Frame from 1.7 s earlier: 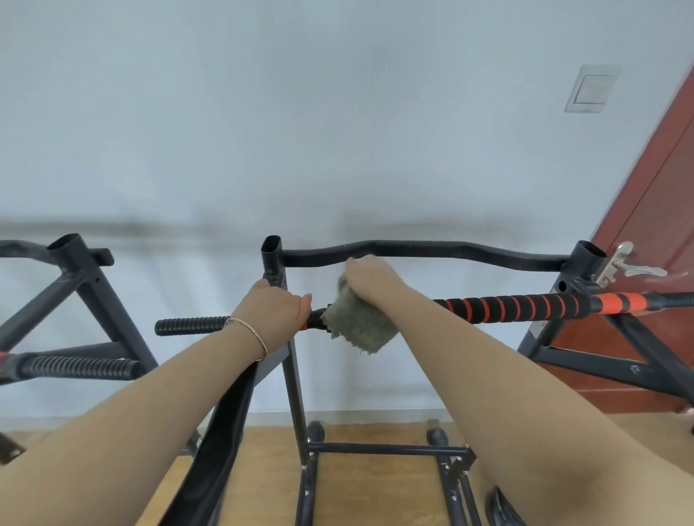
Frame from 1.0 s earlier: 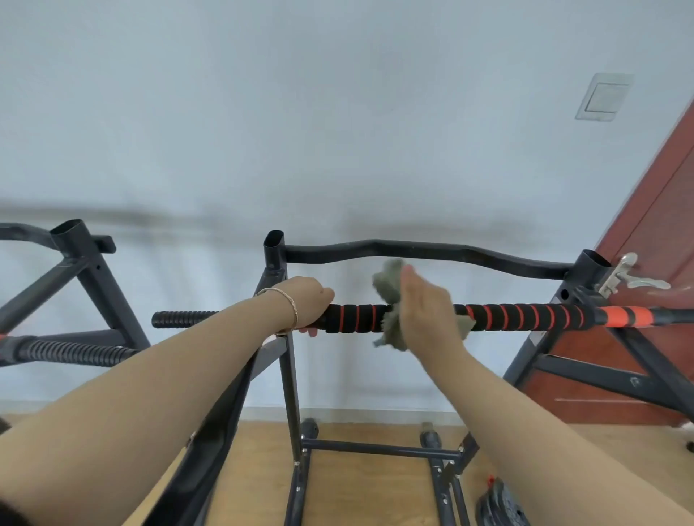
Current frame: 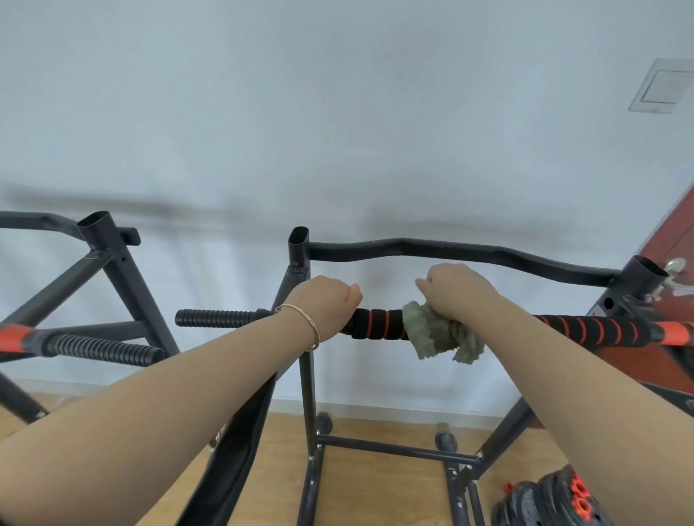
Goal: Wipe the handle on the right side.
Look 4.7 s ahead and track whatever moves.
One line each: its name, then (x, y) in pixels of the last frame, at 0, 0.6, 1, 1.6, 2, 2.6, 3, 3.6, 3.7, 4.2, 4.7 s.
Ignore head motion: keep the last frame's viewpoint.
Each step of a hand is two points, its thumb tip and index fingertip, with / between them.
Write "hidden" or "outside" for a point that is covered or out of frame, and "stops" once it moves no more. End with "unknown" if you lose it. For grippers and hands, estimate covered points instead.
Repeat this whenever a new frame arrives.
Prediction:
green cleaning cloth: (437, 331) (410, 300) (394, 341) (488, 309) (481, 348) (435, 352) (433, 279) (451, 305) (472, 256) (447, 356) (484, 310)
left hand: (329, 305)/(339, 299) (323, 300)/(331, 292) (309, 308)/(322, 300) (333, 299)/(342, 291) (359, 311)/(368, 310) (363, 307)/(370, 301) (354, 310)/(363, 310) (356, 313)/(363, 312) (359, 313)/(366, 311) (391, 308)/(384, 317) (377, 317)/(386, 314)
right hand: (425, 282)/(438, 300) (412, 245)/(414, 277) (375, 295)/(388, 313) (487, 260)/(480, 273) (463, 302)/(467, 318) (401, 301)/(422, 318) (438, 271)/(439, 299) (446, 279)/(453, 273) (477, 263)/(470, 277) (431, 304)/(454, 318) (489, 273)/(485, 265)

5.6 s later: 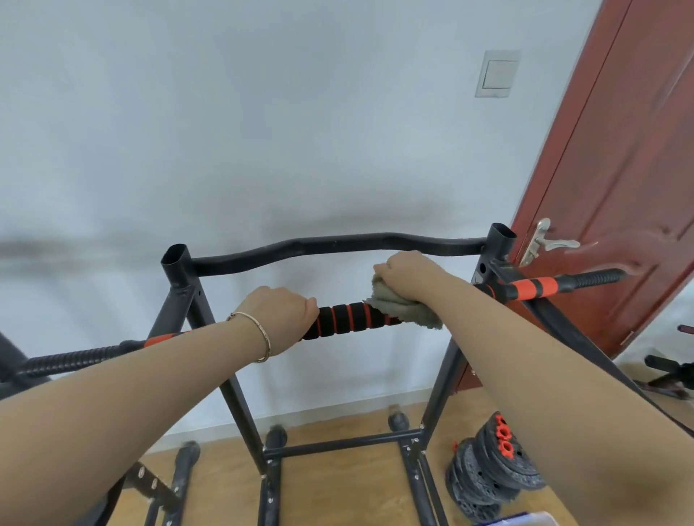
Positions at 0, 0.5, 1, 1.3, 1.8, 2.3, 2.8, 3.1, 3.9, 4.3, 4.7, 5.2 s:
green cleaning cloth: (402, 306) (394, 316) (451, 292) (428, 320) (446, 310) (391, 318) (437, 337) (449, 333) (407, 295) (427, 281) (371, 286) (305, 291)
black and red padded barbell bar: (349, 319) (364, 318) (363, 321) (372, 319) (375, 318) (375, 318) (375, 316) (375, 317) (367, 319) (359, 320) (370, 343) (370, 343)
left hand: (290, 319)/(298, 311) (323, 319)/(333, 307) (318, 320)/(331, 314) (347, 316)/(359, 309) (351, 314)/(359, 312) (336, 315)/(345, 311) (345, 308)/(357, 299) (346, 316)/(358, 306) (324, 320)/(345, 302) (349, 300)/(338, 303) (348, 301)/(347, 263) (281, 351)/(304, 346)
right hand: (383, 264)/(390, 277) (386, 301)/(401, 304) (442, 253)/(442, 242) (419, 299)/(423, 299) (418, 276)/(423, 281) (409, 298)/(419, 309) (407, 294)/(434, 311) (417, 280)/(435, 303) (421, 304)/(406, 289) (450, 229)/(436, 252) (425, 229)/(382, 236) (375, 224)/(317, 224)

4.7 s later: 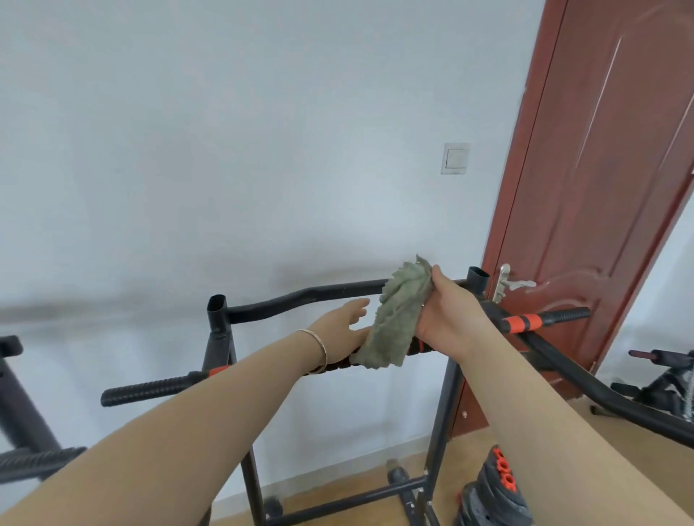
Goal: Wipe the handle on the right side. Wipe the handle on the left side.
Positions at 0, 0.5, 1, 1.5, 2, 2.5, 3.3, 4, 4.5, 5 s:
green cleaning cloth: (396, 313) (359, 314) (279, 414) outside outside outside (26, 509) (47, 496) (24, 497) outside
black and red padded barbell bar: (30, 464) (30, 464) (30, 464) (30, 464) (30, 464) (30, 464) outside outside outside outside
left hand: (379, 327)/(371, 300) (344, 361)/(360, 357) (218, 411)/(209, 385) outside outside outside outside outside outside outside
right hand: (433, 268)/(400, 275) (407, 263)/(366, 265) (336, 385)/(336, 317) (176, 487)/(174, 457) outside outside (33, 480)/(62, 468) (53, 475)/(67, 469) outside/(74, 459) outside

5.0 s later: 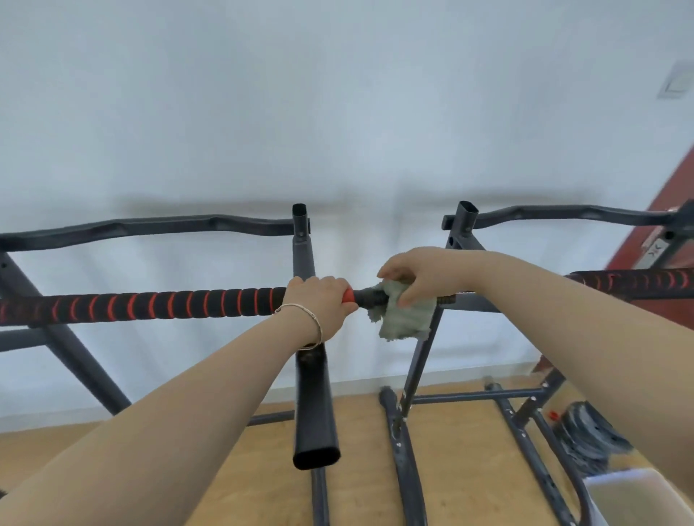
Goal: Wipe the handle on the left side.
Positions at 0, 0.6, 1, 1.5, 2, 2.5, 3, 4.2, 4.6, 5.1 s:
green cleaning cloth: (403, 311) (410, 316) (393, 307) (403, 309) (397, 282) (338, 310) (342, 301) (339, 324) (339, 318) (327, 312)
black and red padded barbell bar: (141, 306) (144, 309) (135, 321) (137, 321) (126, 320) (125, 320) (129, 311) (127, 318) (122, 317) (121, 319)
left hand: (353, 296)/(345, 296) (352, 298)/(341, 292) (352, 295)/(344, 290) (351, 285)/(341, 293) (319, 268)/(314, 269) (272, 294)/(282, 294) (278, 289)/(291, 290) (258, 295)/(267, 293) stops
right hand: (400, 301)/(382, 283) (390, 330)/(400, 326) (391, 300)/(395, 306) (387, 300)/(390, 308) (366, 264)/(384, 278) (324, 305)/(329, 284) (334, 299)/(330, 284) (299, 293)/(328, 296) (292, 277)/(315, 300) (316, 298)/(340, 295)

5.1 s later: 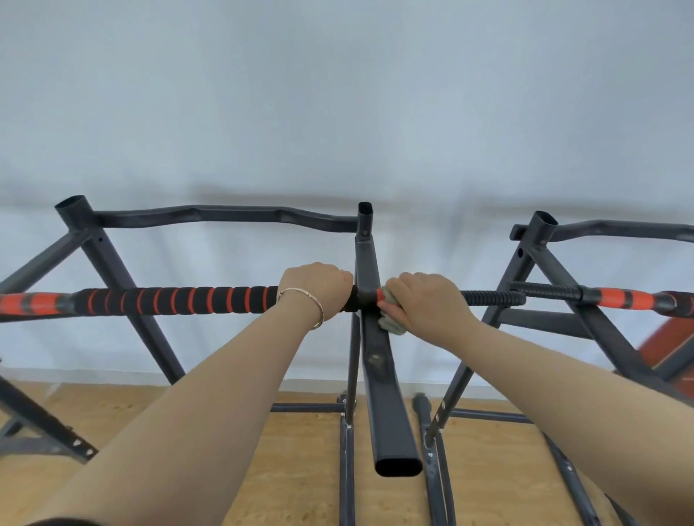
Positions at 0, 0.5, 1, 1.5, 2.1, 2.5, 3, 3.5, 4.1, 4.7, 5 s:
green cleaning cloth: (391, 314) (390, 300) (377, 308) (350, 299) (320, 269) (309, 275) (290, 289) (313, 293) (321, 303) (318, 311) (313, 313)
black and red padded barbell bar: (206, 300) (207, 302) (197, 305) (197, 305) (197, 305) (197, 305) (197, 305) (197, 305) (213, 299) (217, 308) (218, 307)
left hand: (325, 289)/(335, 289) (321, 292)/(331, 289) (355, 281)/(350, 290) (315, 233)/(316, 230) (303, 221)/(287, 219) (302, 236)/(309, 238) (260, 231)/(270, 236) (267, 237)/(276, 238) (342, 306)/(346, 284) (344, 287)/(325, 304) (342, 291)/(327, 296)
right hand: (382, 299)/(404, 298) (380, 248)/(384, 276) (379, 272)/(380, 286) (338, 257)/(337, 256) (324, 226)/(312, 225) (313, 236)/(304, 234) (350, 263)/(336, 261) (369, 257)/(356, 260) (393, 290)/(389, 285) (396, 291)/(399, 294) (405, 292)/(395, 290)

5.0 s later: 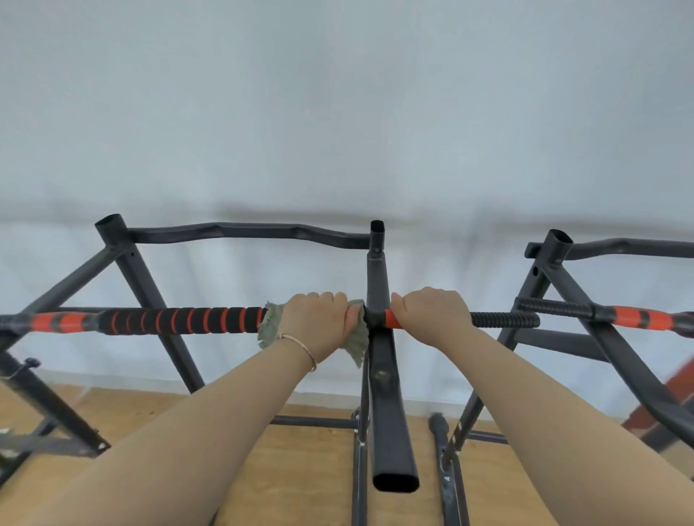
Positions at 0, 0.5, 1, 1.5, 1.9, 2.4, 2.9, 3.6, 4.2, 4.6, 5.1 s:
green cleaning cloth: (322, 328) (327, 329) (319, 325) (328, 322) (330, 321) (332, 323) (327, 318) (326, 319) (317, 308) (318, 310) (306, 312)
black and red padded barbell bar: (233, 320) (224, 322) (225, 319) (224, 316) (230, 314) (235, 315) (236, 310) (227, 306) stops
left hand: (351, 307)/(336, 312) (330, 323)/(351, 300) (348, 308)/(329, 316) (342, 302)/(319, 306) (344, 303)/(327, 303) (342, 299)/(314, 310) (335, 303)/(324, 300) (323, 310)/(329, 295) (329, 305)/(309, 299) (329, 287)/(308, 292) (312, 292)/(298, 290)
right hand: (413, 309)/(403, 307) (416, 316)/(413, 314) (415, 316)/(412, 313) (411, 309)/(405, 308) (410, 308)/(402, 305) (406, 304)/(408, 313) (385, 292)/(397, 307) (407, 306)/(399, 300) (389, 285)/(399, 304) (370, 306)/(367, 297) (373, 294)/(377, 285)

